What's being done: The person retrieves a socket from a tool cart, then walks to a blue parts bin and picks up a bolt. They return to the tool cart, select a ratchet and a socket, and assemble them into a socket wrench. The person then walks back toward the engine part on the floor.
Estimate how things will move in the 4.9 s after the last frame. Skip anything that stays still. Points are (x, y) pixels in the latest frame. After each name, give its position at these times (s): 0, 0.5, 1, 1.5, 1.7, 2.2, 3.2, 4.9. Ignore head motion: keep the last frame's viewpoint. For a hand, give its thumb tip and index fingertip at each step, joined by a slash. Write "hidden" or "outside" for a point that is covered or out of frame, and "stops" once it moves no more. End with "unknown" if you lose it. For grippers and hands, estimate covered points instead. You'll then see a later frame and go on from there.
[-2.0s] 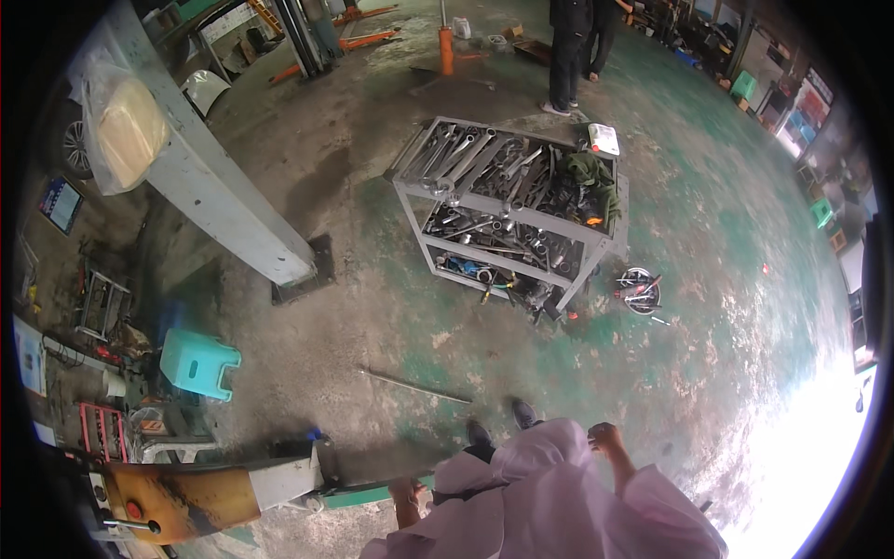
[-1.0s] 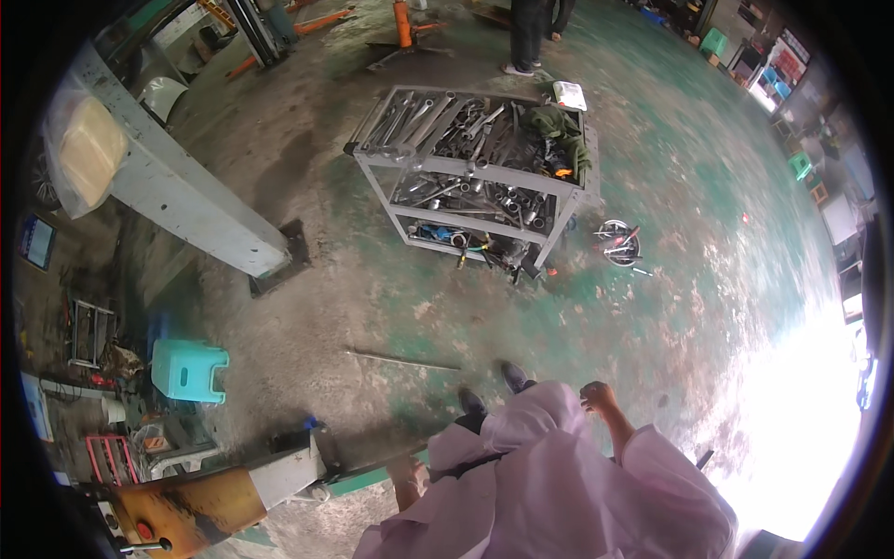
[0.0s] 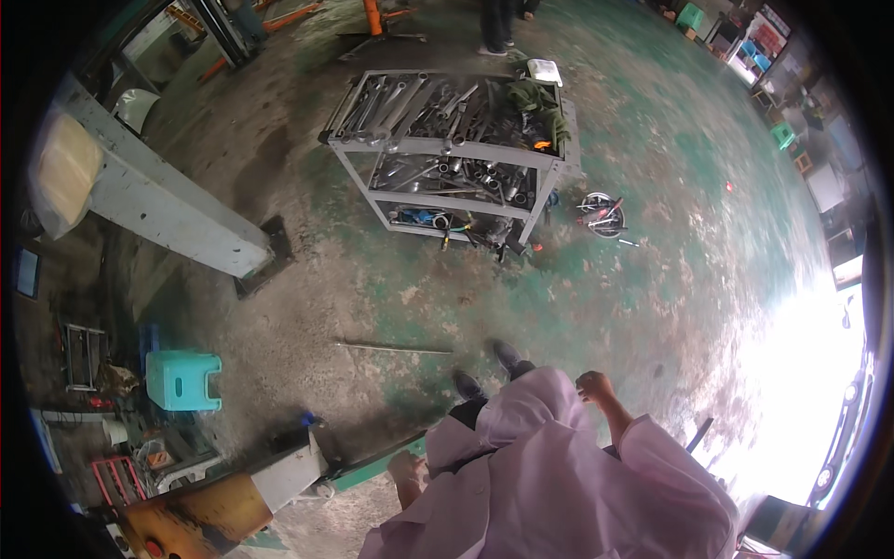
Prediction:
left hand: (406, 449)/(408, 451) (404, 445)/(406, 447) (403, 441)/(405, 445) (402, 445)/(404, 450) (408, 446)/(411, 452) (448, 423)/(449, 424) (434, 347)/(436, 354) (587, 228)/(586, 229)
right hand: (577, 382)/(576, 383) (574, 398)/(576, 394) (578, 404)/(578, 403) (584, 411)/(583, 414) (593, 393)/(590, 397) (631, 382)/(629, 383) (614, 397)/(613, 398) (603, 227)/(601, 222)

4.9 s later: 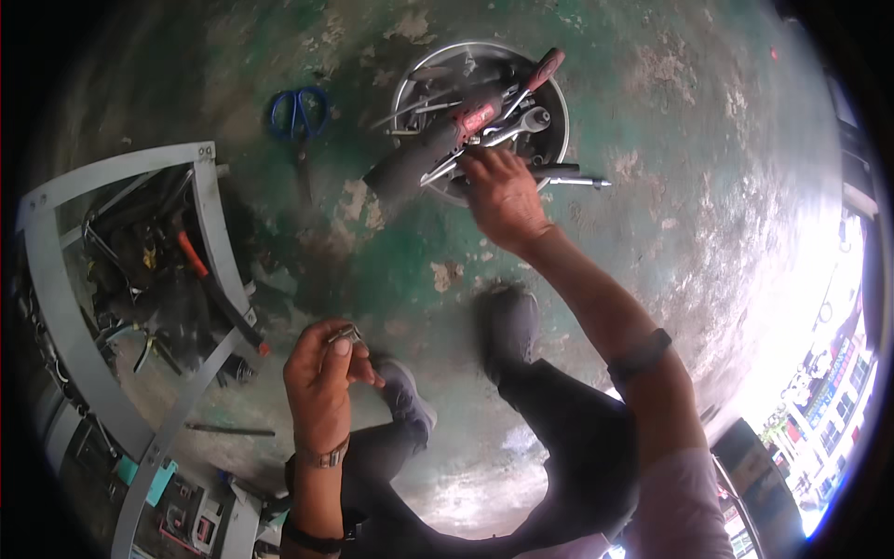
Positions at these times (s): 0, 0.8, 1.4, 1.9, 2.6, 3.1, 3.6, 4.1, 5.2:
small chrome socket: (345, 335) (309, 270) (279, 307) (271, 290) (283, 284) (266, 295) (284, 282) (279, 282) (248, 220)
red and black cordless ratchet: (440, 140) (462, 122) (386, 261) (379, 261) (399, 261) stops
large chrome ratchet wrench: hidden hidden hidden hidden hidden hidden hidden (567, 88) (345, 250)
slim chrome ratchet wrench: (496, 140) (496, 140) (496, 140) (496, 140) (487, 192) (479, 198) stops
left hand: (344, 338)/(352, 324) (300, 280)/(311, 256) (267, 321)/(276, 286) (259, 300)/(272, 276) (269, 293)/(283, 268) (254, 307)/(266, 279) (269, 291)/(284, 268) (266, 291)/(279, 269) (235, 231)/(248, 214)
right hand: (480, 180)/(470, 160) (443, 150)/(432, 130) (398, 273)/(387, 256) (408, 246)/(398, 238) (462, 133)/(462, 117) (434, 121)/(442, 110) (470, 135)/(486, 121) (584, 61)/(566, 78) (409, 276)/(381, 256)

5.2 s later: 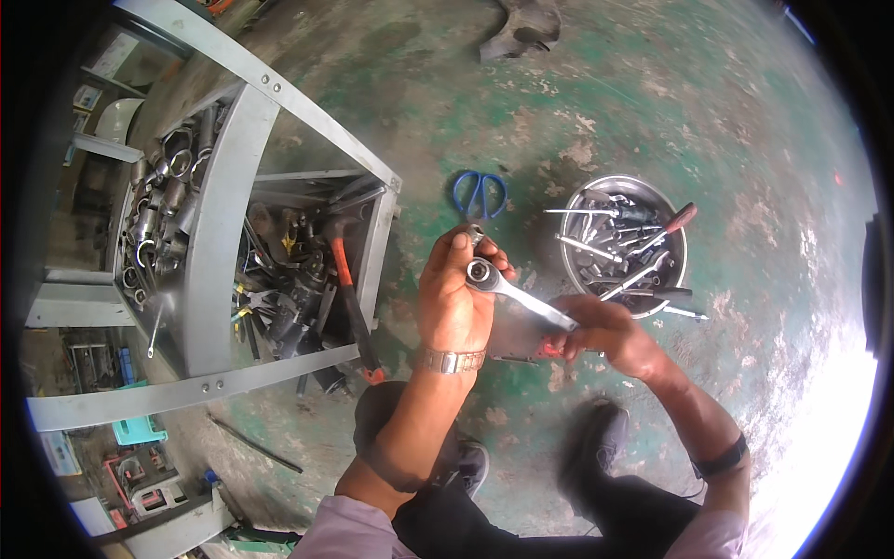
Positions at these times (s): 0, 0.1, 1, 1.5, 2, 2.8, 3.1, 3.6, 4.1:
small chrome socket: (474, 233) (495, 241) (469, 267) (490, 331) (501, 340) (487, 326) (522, 337) (517, 342) (496, 303)
large chrome ratchet wrench: (528, 299) (531, 315) (551, 281) (555, 271) (533, 288) (634, 273) (601, 306) (574, 304) (626, 285)
short chrome socket: (478, 271) (500, 288) (519, 298) (515, 282) (508, 285) (498, 289) (541, 303) hidden hidden
left hand: (460, 235)/(473, 230) (484, 247)/(495, 236) (449, 272)/(469, 255) (488, 276)/(510, 306) (504, 280)/(511, 318) (483, 267)/(499, 315) (531, 284)/(536, 330) (530, 293)/(529, 336) (480, 276)/(501, 294)
right hand: (577, 333)/(553, 314) (555, 346)/(539, 339) (563, 295)/(559, 319) (563, 286)/(551, 299) (536, 305)/(525, 298) (655, 209)/(607, 230) (595, 283)/(563, 280) (550, 313)/(545, 295) (618, 242)/(606, 259)

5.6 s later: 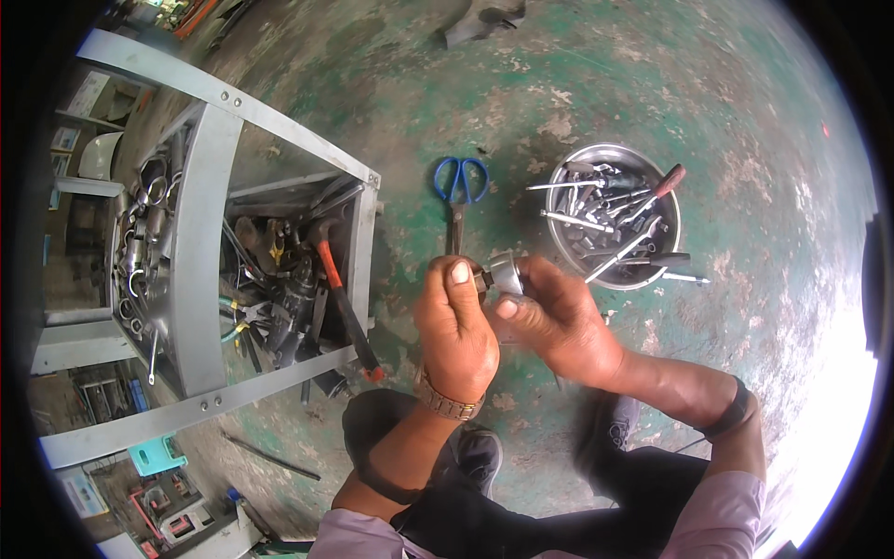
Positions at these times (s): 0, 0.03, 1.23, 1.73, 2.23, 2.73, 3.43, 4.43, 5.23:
red and black cordless ratchet: (544, 327) (544, 327) (544, 327) (544, 327) (517, 329) (565, 285) (590, 243) stops
large chrome ratchet wrench: (524, 310) (525, 310) (542, 317) (529, 337) (524, 308) (517, 320) (516, 307) (532, 296) (575, 350)
left hand: (458, 264)/(477, 272) (459, 264)/(477, 270) (489, 275)/(499, 276) (468, 264)/(468, 281) (432, 254)/(442, 274) (429, 262)/(438, 275) (432, 258)/(439, 271) (457, 256)/(462, 268) (582, 329)/(578, 343)
right hand: (504, 308)/(502, 283) (503, 308)/(501, 286) (511, 287)/(513, 309) (541, 271)/(516, 284) (541, 334)/(529, 314) (585, 299)/(569, 277) (702, 287)/(700, 277) (650, 264)/(642, 262) (573, 389)/(568, 337)

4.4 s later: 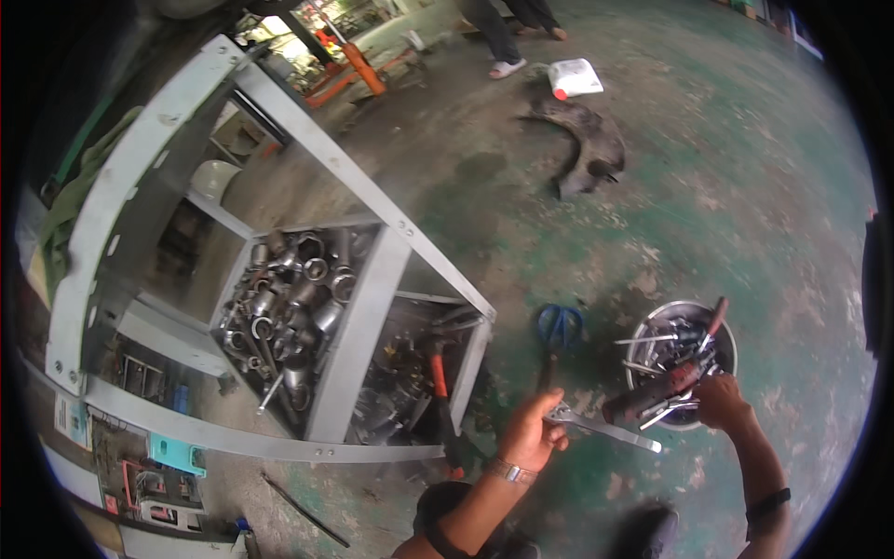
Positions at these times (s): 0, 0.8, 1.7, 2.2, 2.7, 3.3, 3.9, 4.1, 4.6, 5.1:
large chrome ratchet wrench: (603, 428) (628, 470) hidden hidden hidden hidden hidden hidden hidden hidden
left hand: (554, 391)/(555, 400) (636, 454)/(631, 465) unknown
right hand: (705, 405)/(699, 404) (621, 497)/(624, 460) unknown

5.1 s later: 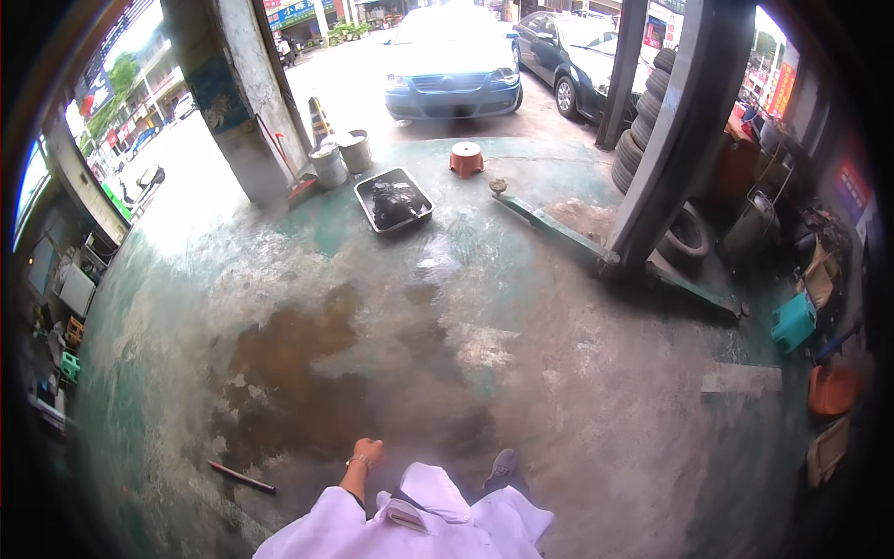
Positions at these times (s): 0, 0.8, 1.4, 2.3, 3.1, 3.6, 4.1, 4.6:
large chrome ratchet wrench: hidden hidden hidden (582, 224) (547, 168) (534, 144) (522, 125) (524, 138)
left hand: (378, 442)/(379, 447) (427, 353)/(425, 362) (421, 318)/(420, 326) (431, 235)/(433, 241) (433, 187)/(435, 194) (425, 153)/(427, 157) (412, 149)/(414, 153) (412, 154)/(413, 157)
right hand: (534, 543)/(541, 541) (589, 443)/(592, 443) (593, 338)/(594, 347) (575, 225)/(579, 228) (541, 169)/(544, 172) (531, 145)/(533, 146) (517, 126)/(519, 128) (518, 139)/(520, 138)

